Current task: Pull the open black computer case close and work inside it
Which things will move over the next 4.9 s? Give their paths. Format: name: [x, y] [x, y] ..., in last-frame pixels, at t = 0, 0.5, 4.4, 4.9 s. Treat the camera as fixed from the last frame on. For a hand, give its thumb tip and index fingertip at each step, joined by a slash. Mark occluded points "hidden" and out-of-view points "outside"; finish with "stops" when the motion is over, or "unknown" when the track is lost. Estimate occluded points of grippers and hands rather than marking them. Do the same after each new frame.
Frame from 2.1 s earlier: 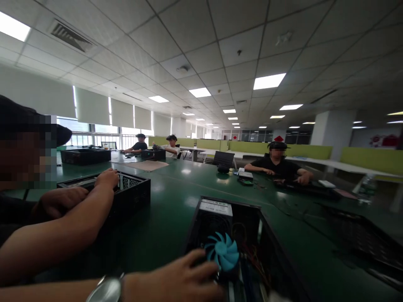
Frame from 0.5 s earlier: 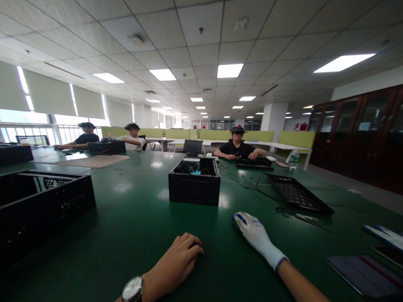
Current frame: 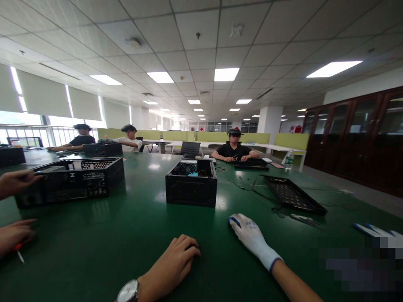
open black computer case with blue fan: [192, 182] [192, 182] [198, 274] [195, 298]
left hand: [190, 259]/[201, 257] [190, 259]/[201, 257] outside/[226, 283] outside
right hand: [237, 228]/[229, 220] [236, 225]/[230, 219] [208, 237]/[201, 229] unknown

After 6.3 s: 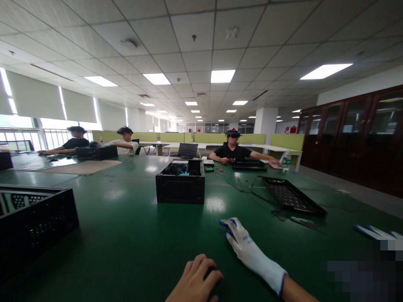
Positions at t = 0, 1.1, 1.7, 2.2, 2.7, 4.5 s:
open black computer case with blue fan: [181, 180] [181, 180] [181, 180] [181, 180] [181, 180] [190, 262]
right hand: [231, 239]/[222, 227] [235, 233]/[226, 226] [234, 237]/[226, 229] [231, 237]/[224, 228] [231, 236]/[225, 227] [245, 235]/[239, 226]

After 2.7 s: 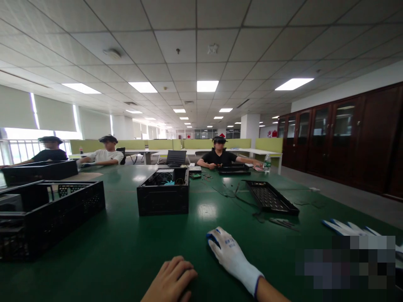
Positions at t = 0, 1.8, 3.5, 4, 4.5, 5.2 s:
open black computer case with blue fan: [164, 191] [163, 279] outside outside [170, 264] [162, 200]
left hand: [185, 276]/[195, 261] outside outside outside outside/[166, 291] [162, 273]/[173, 254]
right hand: [213, 244]/[208, 235] [225, 241]/[220, 233] [166, 273]/[170, 262] unknown

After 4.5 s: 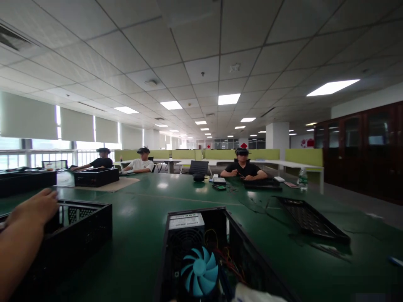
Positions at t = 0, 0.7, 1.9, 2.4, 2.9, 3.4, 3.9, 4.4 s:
open black computer case with blue fan: [211, 264] [198, 208] [198, 208] [198, 208] [199, 210] [198, 211] [198, 254] hidden
left hand: outside/[213, 283] [202, 272]/[211, 258] [205, 277]/[212, 268] [208, 276]/[211, 268] [208, 206]/[207, 199] [208, 212]/[204, 206] [208, 300]/[210, 279] unknown
right hand: [199, 276]/[197, 270] [239, 250]/[237, 244] [241, 247]/[242, 240] [251, 253]/[246, 234] unknown

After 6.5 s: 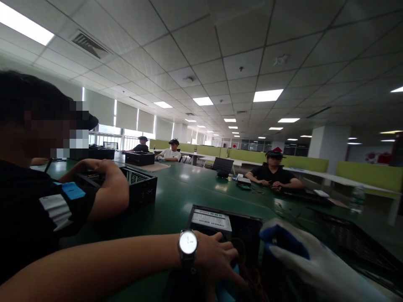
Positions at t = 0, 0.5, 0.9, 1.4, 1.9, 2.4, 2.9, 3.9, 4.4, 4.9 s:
open black computer case with blue fan: [224, 264] [226, 258] [227, 253] [228, 196] stops

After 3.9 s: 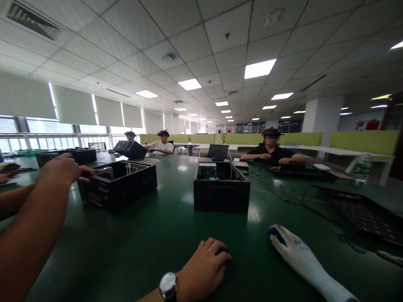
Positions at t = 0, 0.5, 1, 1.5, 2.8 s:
open black computer case with blue fan: [221, 187] [222, 185] [220, 186] [219, 186] [219, 273]
left hand: [224, 269]/[235, 259] [231, 194]/[231, 187] [223, 185]/[218, 179] [222, 185]/[218, 180] outside
right hand: [277, 249]/[272, 238] [272, 239]/[269, 232] [273, 245]/[269, 234] [283, 227]/[280, 221] [287, 231]/[278, 227]

